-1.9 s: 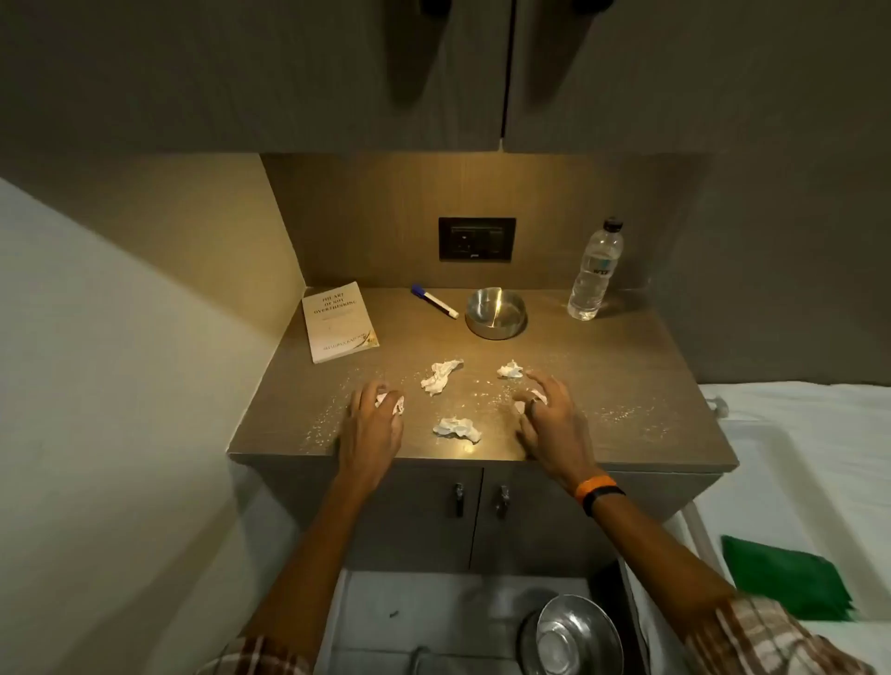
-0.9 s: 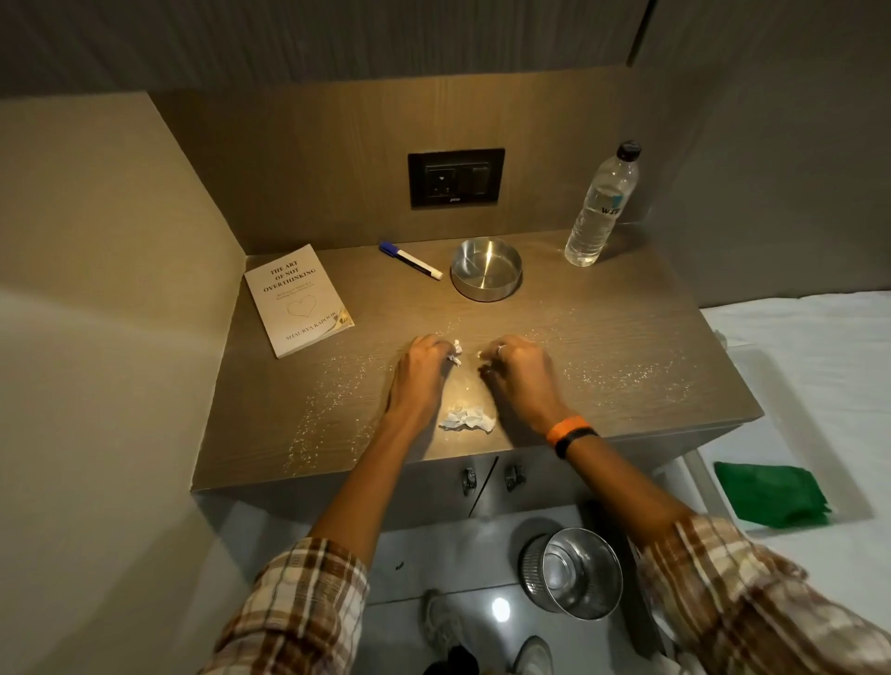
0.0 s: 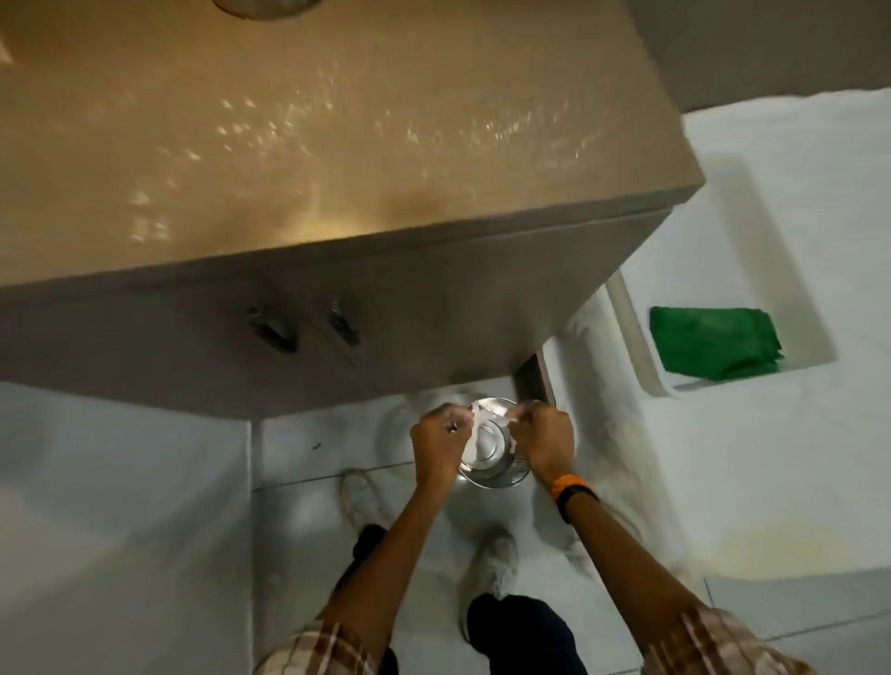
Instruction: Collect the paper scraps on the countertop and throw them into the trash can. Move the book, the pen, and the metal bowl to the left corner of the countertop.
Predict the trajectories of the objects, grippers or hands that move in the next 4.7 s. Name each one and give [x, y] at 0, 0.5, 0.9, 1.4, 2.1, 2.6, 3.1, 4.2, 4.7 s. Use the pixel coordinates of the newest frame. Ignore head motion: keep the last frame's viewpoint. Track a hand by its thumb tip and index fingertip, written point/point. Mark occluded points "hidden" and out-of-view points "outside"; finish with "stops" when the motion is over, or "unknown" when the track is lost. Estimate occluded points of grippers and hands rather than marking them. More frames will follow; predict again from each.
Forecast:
round metal bowl: [265, 6] [265, 6] [265, 6] [265, 6] [265, 6] [265, 6] outside outside outside
left hand: [468, 428]/[473, 426] [480, 450]/[475, 432] [475, 423]/[445, 365] [112, 135]/outside outside outside outside outside outside
right hand: [515, 426]/[510, 424] [513, 444]/[514, 435] [473, 418]/[504, 351] [109, 105]/outside outside outside [239, 12]/[292, 18] outside outside

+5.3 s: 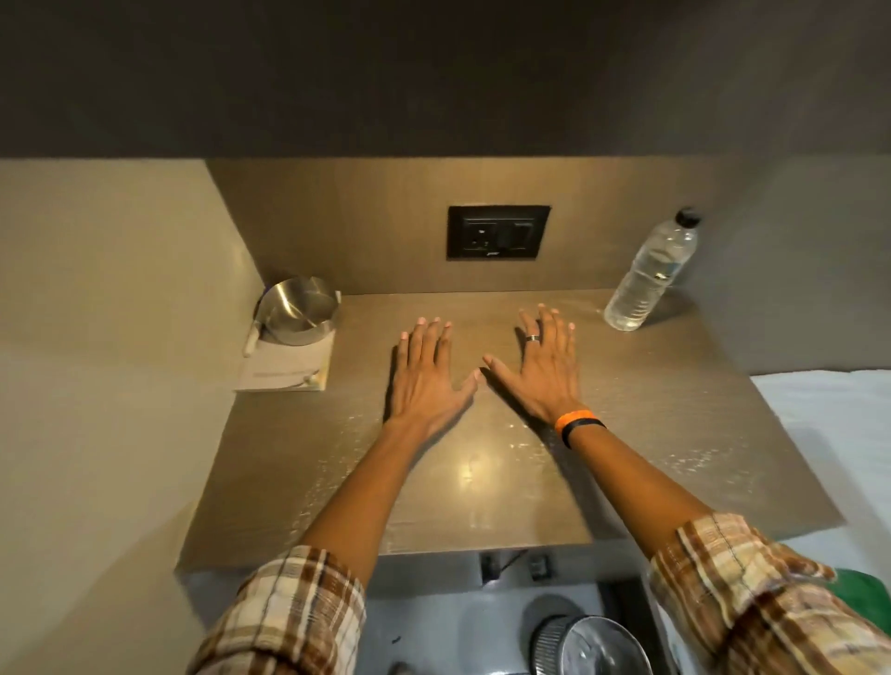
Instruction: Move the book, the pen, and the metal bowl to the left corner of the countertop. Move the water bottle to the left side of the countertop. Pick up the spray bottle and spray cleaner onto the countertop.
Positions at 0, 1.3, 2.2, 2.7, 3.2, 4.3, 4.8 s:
clear water bottle with black cap: [651, 273] [407, 281] [368, 277] stops
clear spray bottle: hidden hidden hidden hidden [769, 426] [545, 555] [498, 453]
left hand: [477, 371]/[446, 323] [397, 384]/[361, 345] [469, 391]/[437, 346] [763, 444]/[721, 387] [759, 421]/[705, 370] [346, 450]/[320, 410] [342, 424]/[336, 388]
right hand: [489, 356]/[529, 314] [384, 316]/[416, 294] [500, 376]/[538, 339] [798, 425]/[825, 405] [762, 426]/[776, 415] [482, 455]/[483, 504] [477, 347]/[475, 389]

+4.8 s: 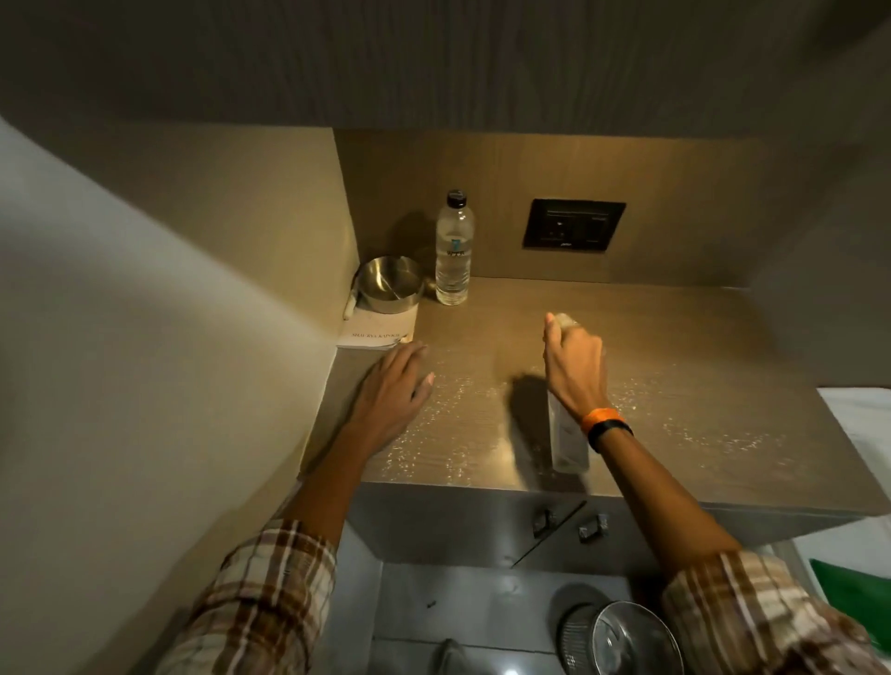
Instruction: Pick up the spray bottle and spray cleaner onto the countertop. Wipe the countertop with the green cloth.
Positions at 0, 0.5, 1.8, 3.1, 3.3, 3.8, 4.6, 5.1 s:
clear spray bottle: [567, 406] [680, 521] outside [822, 435] [810, 427] stops
green cloth: [855, 596] [855, 596] [855, 596] [855, 596] [855, 596] [877, 608] [865, 409] [785, 406]
left hand: [430, 374]/[424, 346] [541, 348]/[524, 321] [755, 373]/[724, 342] outside outside [863, 588]/[844, 576] [840, 418]/[831, 401] [677, 346]/[654, 317]
right hand: [555, 315]/[550, 351] [662, 400]/[659, 451] outside outside outside outside [882, 362]/outside [747, 392]/[769, 370]

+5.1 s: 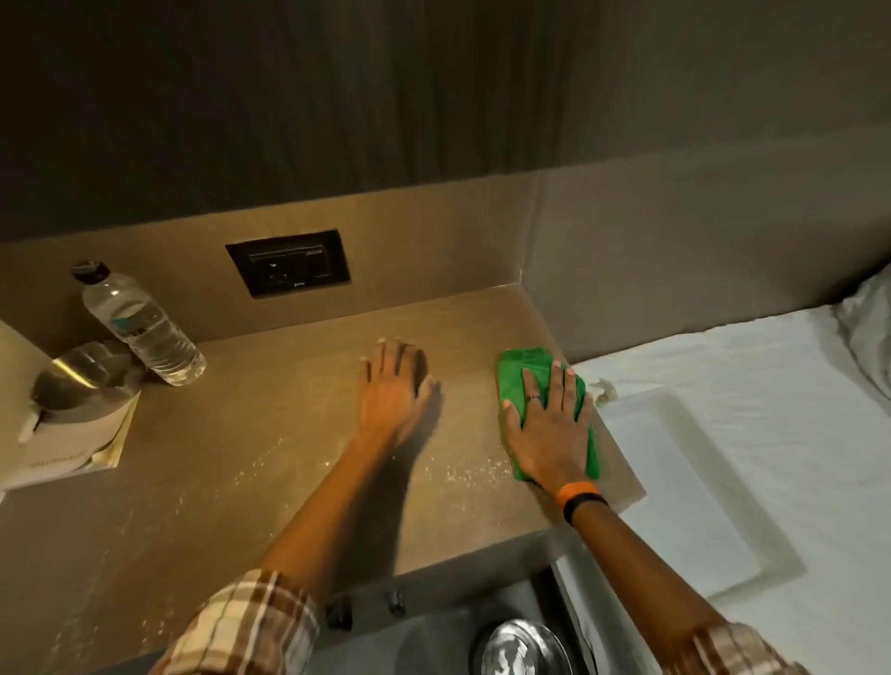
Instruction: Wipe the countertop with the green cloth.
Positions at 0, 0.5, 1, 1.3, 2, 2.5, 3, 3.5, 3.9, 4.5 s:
green cloth: [543, 406] [470, 336] [530, 440] [432, 440] [339, 376] [337, 505] [279, 477] [163, 526] [74, 524] [5, 625]
left hand: [429, 372]/[409, 342] [391, 361]/[372, 330] [393, 361]/[372, 331] [412, 381]/[406, 355] [363, 371]/[327, 351] [366, 479]/[341, 432] [142, 499]/[129, 457] [43, 529]/[36, 485] [47, 527]/[38, 484] [58, 567]/[70, 531]
right hand: [509, 401]/[530, 369] [457, 349]/[449, 319] [485, 444]/[508, 403] [435, 416]/[444, 381] [489, 418]/[504, 382] [484, 425]/[503, 384] [299, 451]/[321, 409] [247, 492]/[260, 442] [141, 502]/[160, 450] [146, 565]/[165, 524]

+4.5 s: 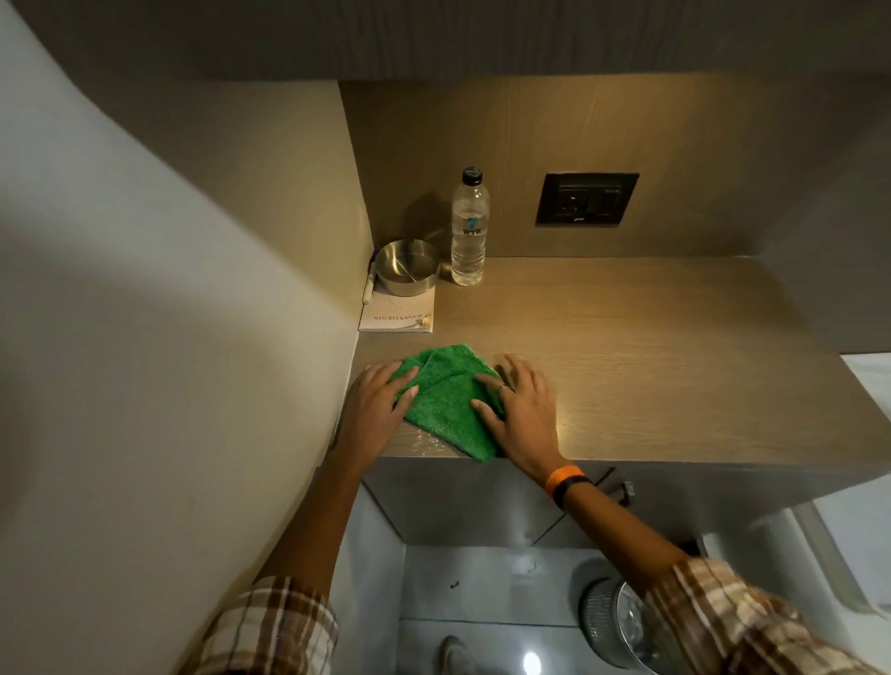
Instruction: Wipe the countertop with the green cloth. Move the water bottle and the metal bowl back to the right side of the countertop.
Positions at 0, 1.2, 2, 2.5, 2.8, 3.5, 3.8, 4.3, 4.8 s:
clear water bottle with black cap: [469, 228] [469, 228] [469, 228] [469, 228] [469, 228] [469, 228] [469, 228] [469, 228] [496, 227]
green cloth: [450, 398] [628, 430] outside outside outside stops
left hand: [411, 388]/[412, 368] [577, 415]/[553, 388] outside [877, 518]/[853, 509] outside/[874, 489] outside/[885, 288] [656, 357]/[614, 308] [507, 366]/[474, 328] [528, 356]/[491, 319]
right hand: [475, 401]/[480, 379] [657, 413]/[656, 397] outside outside outside outside [691, 356]/[723, 305] [480, 311]/[513, 282] [477, 272]/[498, 259]

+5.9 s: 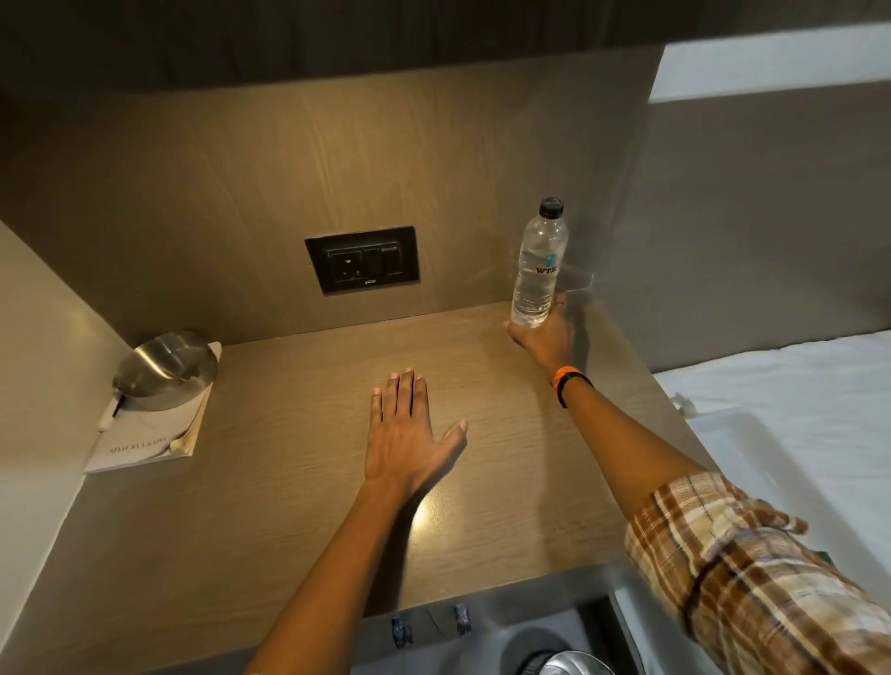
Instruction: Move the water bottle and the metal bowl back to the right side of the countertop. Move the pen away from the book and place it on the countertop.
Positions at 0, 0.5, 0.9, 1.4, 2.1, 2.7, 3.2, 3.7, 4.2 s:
white pen with blue cap: [110, 409] [110, 409] [110, 409] [110, 409] [110, 409] [110, 409] [109, 377] [245, 366] [284, 371]
round metal bowl: [166, 369] [166, 369] [163, 370] [384, 347] [416, 341] stops
left hand: [461, 419]/[415, 372] [293, 481]/[247, 432] [262, 495]/[224, 454] [335, 456]/[298, 410] [366, 441]/[322, 397] [195, 492]/[140, 448] [181, 491]/[146, 452] [196, 490]/[152, 439] [278, 479]/[238, 428]
right hand: [507, 330]/[542, 313] [273, 408]/[291, 367] [172, 406]/[193, 389] [365, 385]/[389, 389] [395, 384]/[437, 352] [125, 415]/[141, 397] [98, 415]/[118, 394] [247, 395]/[254, 391] [284, 394]/[293, 403]

